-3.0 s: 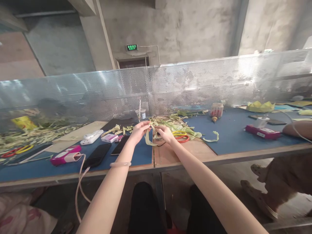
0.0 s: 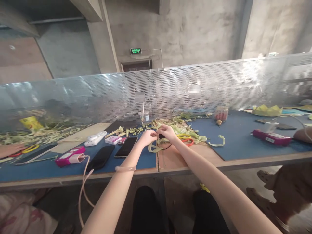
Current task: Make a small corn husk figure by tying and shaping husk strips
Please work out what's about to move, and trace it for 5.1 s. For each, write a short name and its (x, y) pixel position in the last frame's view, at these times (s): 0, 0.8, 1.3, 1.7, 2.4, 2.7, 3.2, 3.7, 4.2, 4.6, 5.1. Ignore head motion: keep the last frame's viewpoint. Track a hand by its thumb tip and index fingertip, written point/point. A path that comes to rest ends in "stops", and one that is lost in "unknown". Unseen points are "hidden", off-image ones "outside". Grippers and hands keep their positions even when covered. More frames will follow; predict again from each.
left hand: (156, 138)/(158, 137) (158, 135)/(158, 131) (156, 133)/(158, 131) (154, 134)/(158, 132) (157, 132)/(156, 134) (157, 132)/(155, 133) (157, 131)/(155, 133) (156, 131)/(155, 132) (156, 131)/(155, 130) stops
right hand: (157, 132)/(158, 130) (159, 134)/(158, 125) (161, 134)/(158, 125) (161, 133)/(157, 129) (159, 133)/(157, 132) (158, 134)/(158, 134) (155, 135)/(159, 136) (156, 136)/(158, 136) (157, 135)/(158, 135) stops

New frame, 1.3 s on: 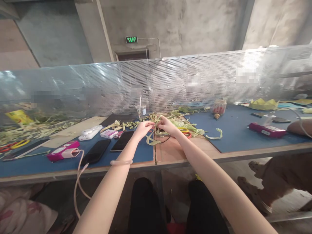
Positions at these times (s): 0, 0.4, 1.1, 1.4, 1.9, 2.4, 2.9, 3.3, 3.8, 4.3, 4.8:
right hand: (159, 127)/(156, 118) (159, 127)/(154, 122) (156, 127)/(154, 125) (155, 128)/(155, 127) (152, 129)/(156, 130) (154, 129)/(156, 130) (155, 128)/(156, 129) (155, 128)/(156, 128) (156, 126)/(157, 127) (159, 121)/(160, 122) (160, 123)/(160, 123)

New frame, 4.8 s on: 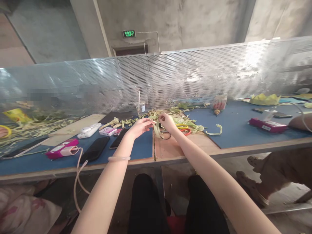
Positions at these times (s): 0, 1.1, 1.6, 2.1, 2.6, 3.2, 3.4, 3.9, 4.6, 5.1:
pale green corn husk strip bundle: (156, 127) (154, 127) (154, 126) (152, 126) (152, 125) stops
left hand: (153, 123)/(153, 123) (152, 121)/(150, 120) (154, 120)/(151, 121) (153, 120)/(151, 120) (152, 120)/(150, 118) (153, 121)/(150, 116) (153, 121)/(150, 116) (154, 122)/(151, 117) (153, 122)/(153, 115) (154, 121)/(153, 113)
right hand: (159, 120)/(159, 120) (154, 120)/(156, 121) (155, 120)/(156, 121) (153, 123)/(153, 119) (152, 127)/(153, 118) (152, 127)/(152, 118) (152, 127)/(152, 118) (152, 127)/(153, 118) (152, 126)/(153, 117) (151, 126)/(153, 115)

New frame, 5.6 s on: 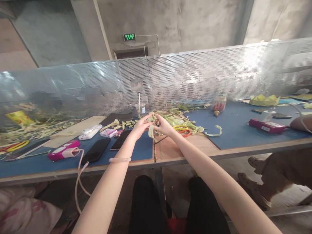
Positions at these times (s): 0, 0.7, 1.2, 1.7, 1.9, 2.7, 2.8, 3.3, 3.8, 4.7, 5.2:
left hand: (154, 123)/(152, 114) (151, 121)/(153, 116) (151, 121)/(153, 117) (152, 120)/(154, 118) (154, 123)/(155, 119) (153, 123)/(154, 118) (153, 123)/(154, 118) (153, 123)/(153, 117) (148, 120)/(148, 116) (145, 119)/(143, 118) (149, 122)/(147, 121)
right hand: (152, 127)/(153, 114) (155, 118)/(151, 114) (155, 117)/(151, 114) (155, 118)/(151, 114) (154, 119)/(151, 116) (156, 116)/(155, 121) (157, 115)/(155, 121) (158, 113)/(155, 119) (158, 112)/(157, 121) (153, 122)/(150, 133) (155, 120)/(152, 126)

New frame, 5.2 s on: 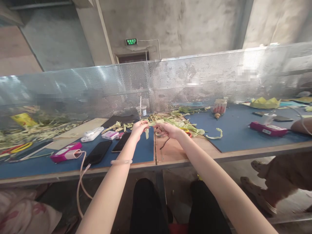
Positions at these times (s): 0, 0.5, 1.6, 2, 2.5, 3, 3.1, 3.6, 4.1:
pale green corn husk strip bundle: (151, 124) (153, 125) (155, 130) (155, 130) (153, 125) stops
left hand: (150, 125)/(148, 123) (152, 125)/(152, 123) (153, 126)/(155, 125) (155, 127)/(154, 125) (151, 123)/(150, 122) (148, 121)/(146, 122) (148, 122)/(147, 122) (151, 124)/(150, 124) (153, 126)/(151, 126)
right hand: (156, 123)/(154, 128) (159, 119)/(160, 124) (156, 121)/(158, 126) (156, 121)/(158, 127) (156, 125)/(157, 125) (158, 122)/(157, 122) stops

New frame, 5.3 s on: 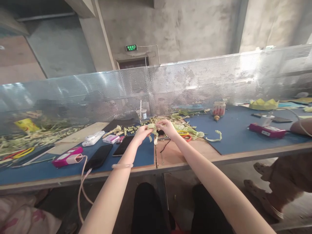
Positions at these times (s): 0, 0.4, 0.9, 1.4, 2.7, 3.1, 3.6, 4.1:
left hand: (154, 130)/(154, 129) (153, 130)/(153, 129) (153, 129)/(153, 129) (154, 129)/(154, 128) (148, 122)/(148, 125) stops
right hand: (156, 125)/(156, 126) (157, 124)/(158, 126) (155, 127)/(157, 130) (155, 126)/(156, 129) (163, 123)/(158, 122) (154, 131)/(158, 127) (152, 135)/(156, 131) (152, 133)/(155, 132)

